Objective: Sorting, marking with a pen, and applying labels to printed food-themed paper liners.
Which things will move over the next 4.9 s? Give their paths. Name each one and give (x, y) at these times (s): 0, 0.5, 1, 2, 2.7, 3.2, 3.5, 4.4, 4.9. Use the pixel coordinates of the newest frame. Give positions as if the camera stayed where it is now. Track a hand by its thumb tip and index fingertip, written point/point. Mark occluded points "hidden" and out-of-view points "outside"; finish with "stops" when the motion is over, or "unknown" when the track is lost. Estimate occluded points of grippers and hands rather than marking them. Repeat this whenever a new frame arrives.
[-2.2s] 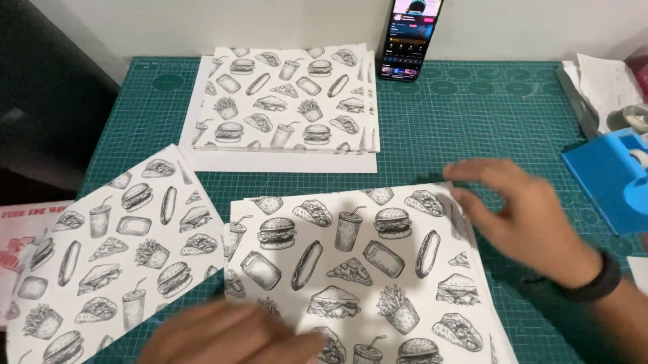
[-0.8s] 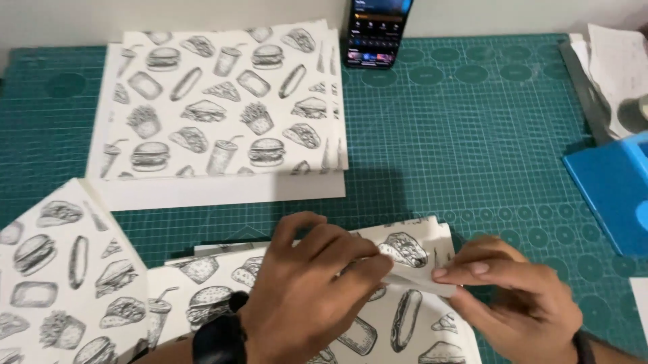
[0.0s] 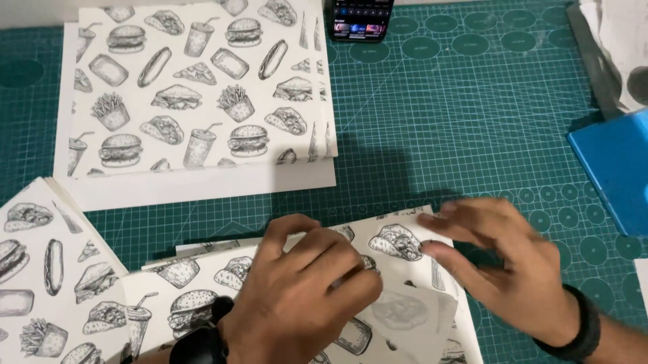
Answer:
left hand: (356, 270)/(361, 288) (350, 258)/(368, 276) (361, 259)/(376, 269) (343, 282)/(363, 285) (337, 262)/(370, 272) (360, 280)/(364, 284) (346, 266)/(368, 282) (353, 266)/(364, 278) (358, 277)/(386, 276)
right hand: (427, 260)/(446, 213) (435, 254)/(460, 211) (429, 258)/(449, 221) (431, 252)/(442, 234) (433, 254)/(448, 224) (427, 254)/(447, 235) (438, 246)/(451, 226) (434, 249)/(448, 219) (434, 249)/(442, 222)

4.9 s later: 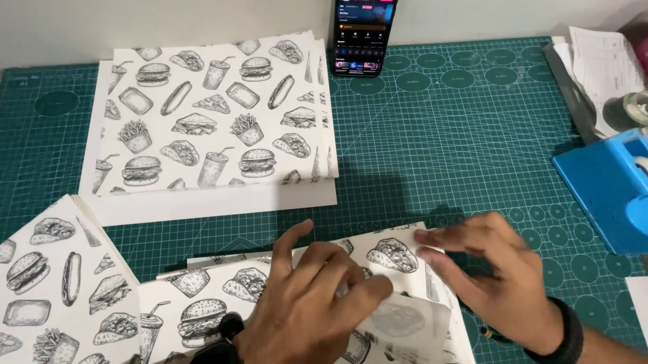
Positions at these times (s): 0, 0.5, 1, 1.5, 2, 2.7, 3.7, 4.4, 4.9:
left hand: (357, 286)/(382, 284) (345, 286)/(363, 296) (351, 294)/(366, 293) (353, 305)/(367, 297) (362, 296)/(369, 291) (371, 298)/(365, 298) (396, 355)/(373, 298) (330, 292)/(367, 292) (353, 282)/(366, 286)
right hand: (428, 262)/(434, 236) (423, 264)/(431, 237) (420, 262)/(434, 246) (418, 266)/(431, 244) (429, 284)/(455, 280) (420, 264)/(431, 242) (419, 260)/(432, 243) (442, 266)/(448, 248) (426, 263)/(439, 237)

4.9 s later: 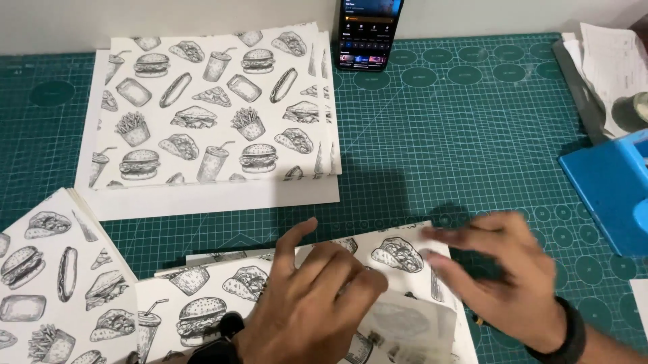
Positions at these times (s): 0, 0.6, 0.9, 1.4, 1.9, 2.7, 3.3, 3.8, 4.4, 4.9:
bundle of food-print paper liners: (300, 321) (298, 320) (301, 318) (299, 318) (299, 321) (300, 317) (331, 301) (314, 311) (305, 318) (300, 319)
left hand: (358, 281)/(371, 285) (373, 319)/(372, 290) (392, 309)/(367, 297) (408, 343)/(370, 305) (372, 306)/(368, 291) (356, 289)/(363, 294) (378, 298)/(370, 296) (401, 311)/(366, 302) (340, 281)/(370, 286) (356, 282)/(362, 293)
right hand: (432, 261)/(446, 236) (422, 269)/(446, 262) (424, 263)/(439, 236) (422, 261)/(442, 245) (422, 278)/(445, 258) (421, 264)/(437, 237) (441, 295)/(455, 276) (441, 298)/(460, 281) (421, 262)/(441, 231) (424, 263)/(436, 239)

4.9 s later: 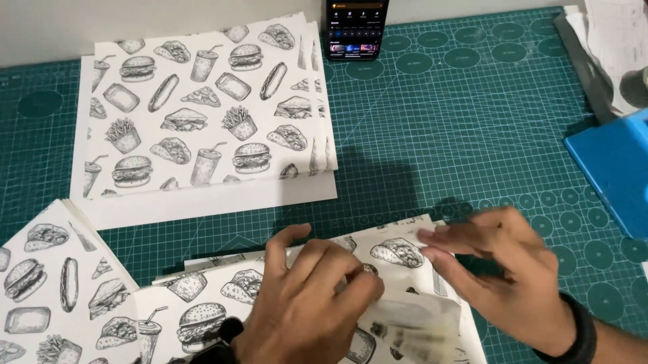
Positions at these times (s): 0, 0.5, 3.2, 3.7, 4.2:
stack of food-print paper liners: (47, 301) (47, 301) (55, 330) outside outside
bundle of food-print paper liners: (302, 322) (297, 319) hidden hidden (353, 290)
left hand: (358, 281)/(364, 292) (356, 297)/(361, 290) outside outside unknown
right hand: (428, 258)/(439, 234) (423, 269)/(437, 250) unknown

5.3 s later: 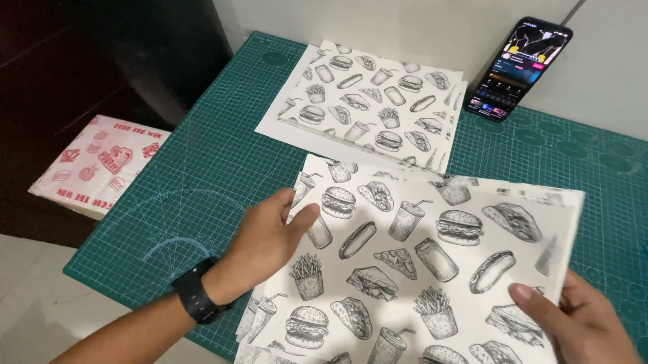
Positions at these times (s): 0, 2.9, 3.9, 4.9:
stack of food-print paper liners: (420, 273) (391, 43) (386, 100) (379, 100)
left hand: (313, 206)/(294, 217) outside/(274, 11) (326, 73)/(306, 67) (301, 125)/(299, 115)
right hand: (517, 262)/(516, 245) (496, 42)/(487, 28) (450, 107)/(447, 101) (444, 105)/(442, 100)

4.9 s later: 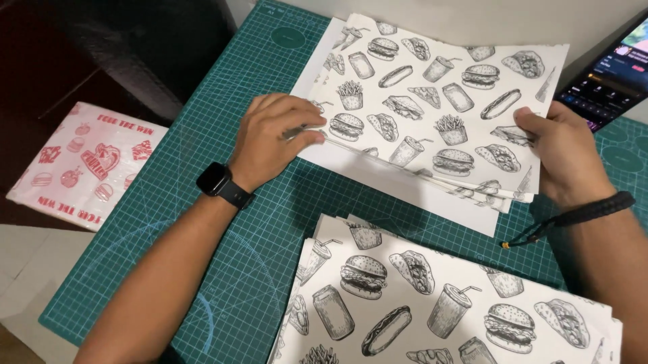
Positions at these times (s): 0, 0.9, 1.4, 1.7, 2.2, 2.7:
right hand: (517, 114)/(513, 105) (525, 124)/(520, 116) (520, 136)/(539, 115) stops

